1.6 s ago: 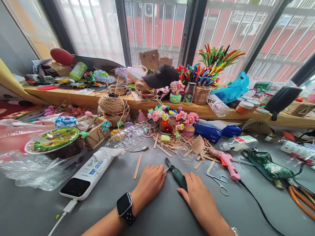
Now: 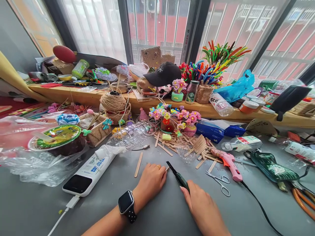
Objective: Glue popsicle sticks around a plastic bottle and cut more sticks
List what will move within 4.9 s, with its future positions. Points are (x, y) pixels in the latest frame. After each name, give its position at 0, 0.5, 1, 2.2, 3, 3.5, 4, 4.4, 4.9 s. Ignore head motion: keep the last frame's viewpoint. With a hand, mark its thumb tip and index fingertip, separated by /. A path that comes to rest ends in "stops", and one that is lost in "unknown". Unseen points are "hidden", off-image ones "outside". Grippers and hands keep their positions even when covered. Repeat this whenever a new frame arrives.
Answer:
dark green utility knife: (179, 178) (180, 176) (178, 177) (177, 176) (177, 178) (177, 177) (176, 175) (180, 181) (181, 184)
right hand: (185, 188)/(187, 192) (185, 187)/(187, 192) (184, 188)/(186, 190) (183, 186)/(183, 187) (182, 185)/(184, 185) (184, 187)/(184, 186) (184, 188)/(185, 188) (187, 191)/(188, 194) (187, 193)/(187, 194)

